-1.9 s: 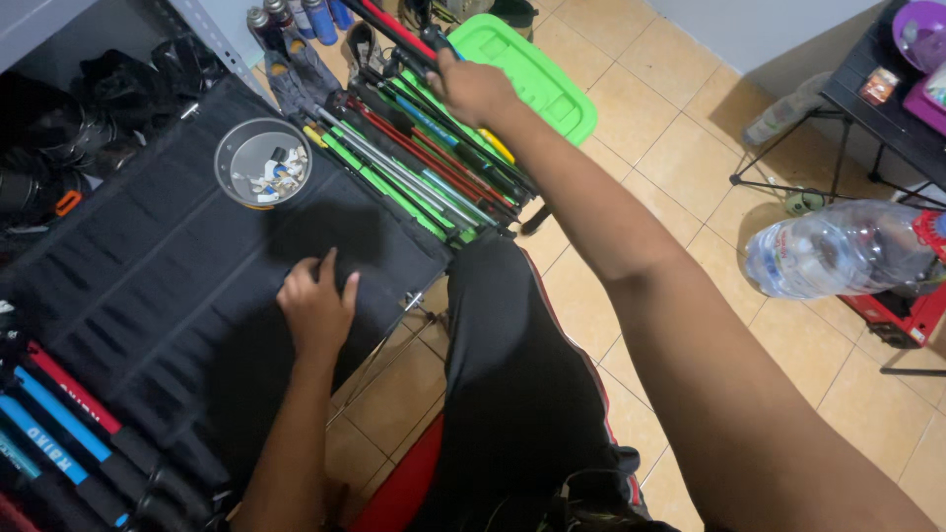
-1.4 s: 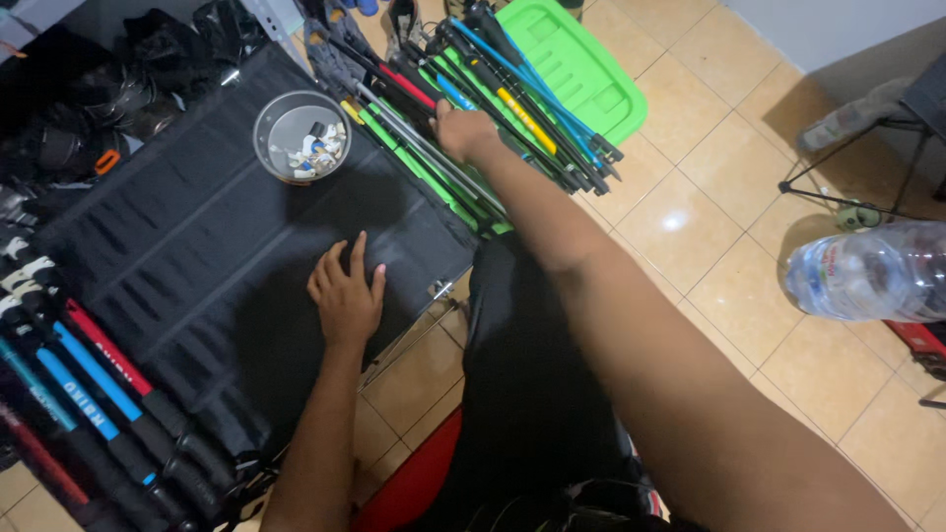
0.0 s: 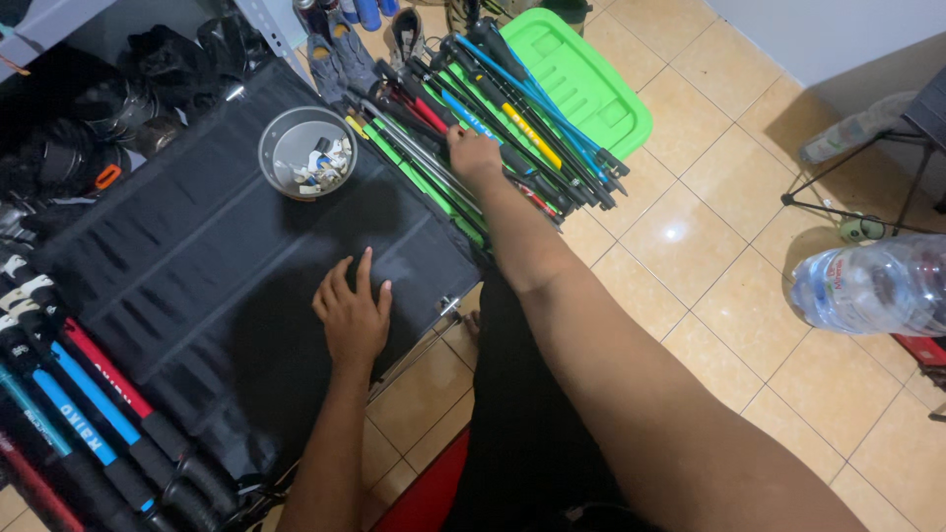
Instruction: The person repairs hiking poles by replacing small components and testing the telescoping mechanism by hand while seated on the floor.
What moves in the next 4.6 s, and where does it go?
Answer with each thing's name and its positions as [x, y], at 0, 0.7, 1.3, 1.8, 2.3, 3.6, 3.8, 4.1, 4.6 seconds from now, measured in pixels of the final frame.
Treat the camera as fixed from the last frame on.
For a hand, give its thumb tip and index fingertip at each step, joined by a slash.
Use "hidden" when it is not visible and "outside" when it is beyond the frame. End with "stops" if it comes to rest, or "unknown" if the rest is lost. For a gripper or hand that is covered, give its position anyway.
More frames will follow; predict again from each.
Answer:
red and black hiking pole sections: [439, 124] [451, 144] [451, 157] stops
red Raiko hiking pole with black grip: [102, 364] [102, 364] [102, 364] [102, 364] [102, 364] [102, 364] [102, 364] [86, 385] [227, 344]
left hand: [385, 286]/[367, 252] [383, 285]/[365, 253] [383, 284]/[368, 252] [384, 284]/[366, 251] [385, 285]/[367, 252] [231, 389]/[216, 374] [197, 432]/[159, 437] [197, 425]/[148, 441] [313, 419]/[280, 408]
right hand: [461, 142]/[457, 129] [474, 146]/[479, 142] [477, 140]/[486, 145] [477, 135]/[487, 141] [478, 138]/[488, 144] [302, 347]/[290, 318] [311, 362]/[300, 341] [305, 359]/[296, 339] [254, 368]/[270, 340]

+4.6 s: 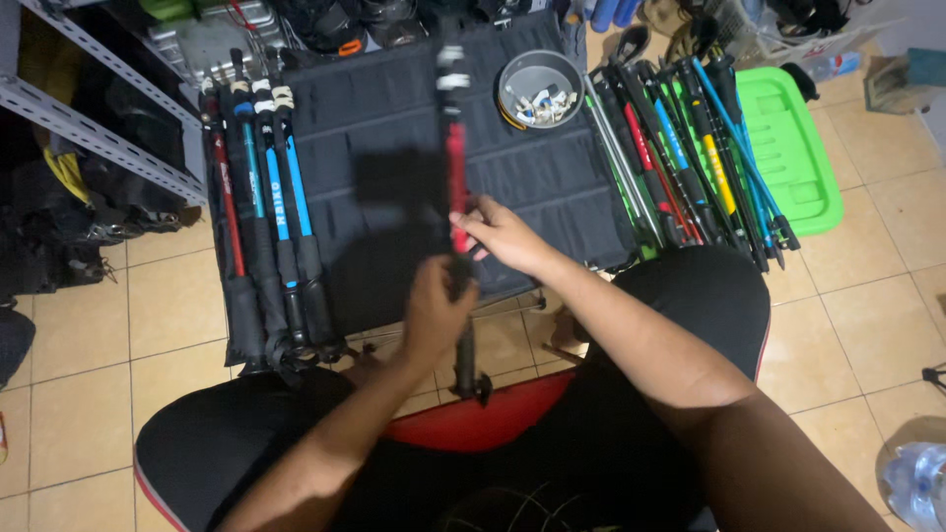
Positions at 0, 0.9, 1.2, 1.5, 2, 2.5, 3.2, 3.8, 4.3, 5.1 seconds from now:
red Raiko hiking pole with black grip: [457, 185] [483, 177] [498, 189] [442, 199] [414, 223] [403, 231] [416, 215] [414, 222] [418, 233] [415, 235]
left hand: [473, 280]/[450, 260] [512, 307]/[484, 265] [439, 278]/[433, 241] [356, 264]/[369, 228] [333, 254]/[341, 239] [474, 233]/[464, 203] [531, 179]/[517, 162] [538, 179]/[531, 174] [530, 208]/[529, 188] [524, 207]/[529, 179]
right hand: [452, 218]/[459, 210] [481, 185]/[472, 175] [521, 158]/[551, 133] [566, 170]/[578, 99] [532, 206]/[533, 182] [532, 211]/[533, 176] [537, 169]/[538, 165] [552, 176]/[546, 155] [567, 198]/[571, 190] [540, 191]/[536, 203]

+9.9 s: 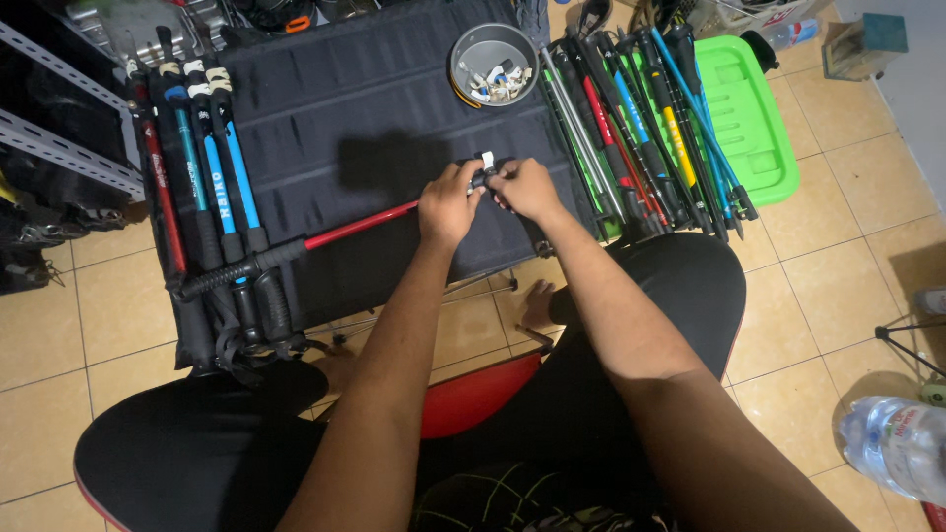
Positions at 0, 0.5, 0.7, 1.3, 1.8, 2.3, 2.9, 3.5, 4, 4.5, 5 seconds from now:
small white lock lever: [488, 160] [487, 159] [487, 158] [488, 159] [488, 159] [487, 160] [487, 160] [488, 160] [491, 164] [492, 156] [500, 141]
right hand: [493, 181]/[497, 190] [488, 180]/[501, 185] [492, 177]/[494, 189] [489, 178]/[497, 189] [488, 181]/[499, 183] [492, 185]/[498, 181] [490, 180]/[500, 176] [501, 191]/[507, 181] [494, 171]/[496, 164] [494, 167]/[498, 162] [500, 149]/[504, 148]

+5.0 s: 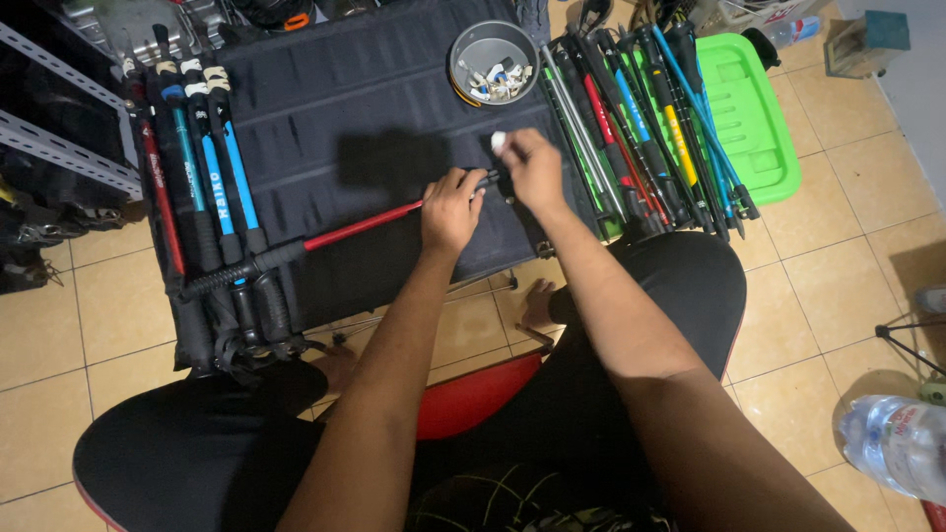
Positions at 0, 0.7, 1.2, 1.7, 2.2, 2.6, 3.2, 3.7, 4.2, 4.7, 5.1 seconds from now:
red Raiko hiking pole with black grip: [367, 223] [366, 224] [350, 203] [320, 183] [300, 146] [297, 168] [282, 164] [281, 172] [327, 189] [349, 212] [352, 213]
small white lock lever: [498, 142] [513, 193] hidden hidden hidden hidden hidden hidden hidden hidden hidden
left hand: [479, 193]/[484, 174] [479, 192]/[482, 172] [472, 183]/[479, 163] [464, 191]/[456, 170] [462, 191]/[462, 167] [456, 194]/[453, 173] [438, 191]/[442, 166] [430, 195]/[438, 169] [459, 195]/[443, 181] [463, 204]/[458, 185] [469, 210]/[466, 185]
right hand: [498, 149]/[503, 148] [524, 170]/[525, 151] [501, 184]/[504, 172] [483, 180]/[489, 180] [481, 177]/[487, 197] [471, 180]/[480, 193] [476, 184]/[484, 207] [470, 196]/[483, 201] [484, 197]/[497, 175] [497, 202]/[488, 176] [483, 207]/[480, 185]

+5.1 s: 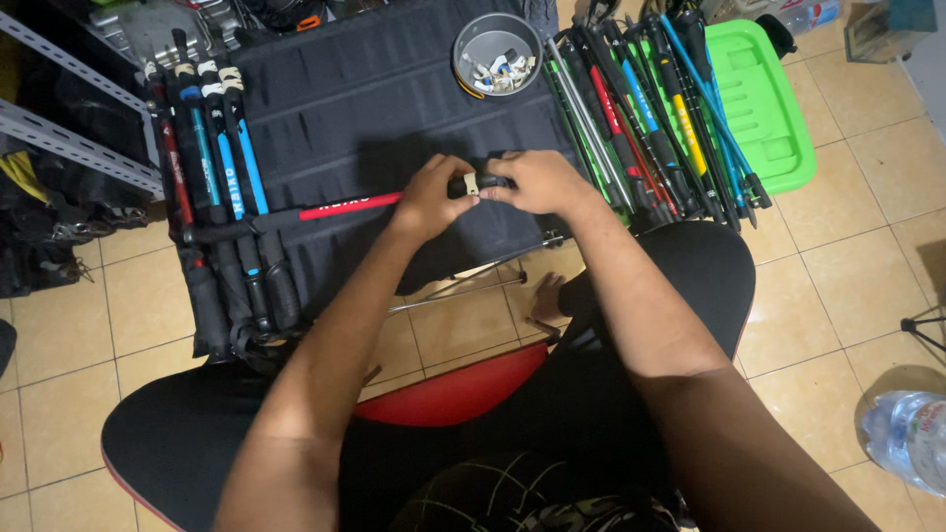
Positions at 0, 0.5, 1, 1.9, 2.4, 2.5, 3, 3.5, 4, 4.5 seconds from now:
red Raiko hiking pole with black grip: [362, 202] [361, 206] [365, 205] [382, 203] stops
right hand: [489, 195]/[486, 174] [487, 200]/[485, 183] [490, 193]/[489, 187] [489, 175]/[486, 186] [484, 178]/[486, 190] stops

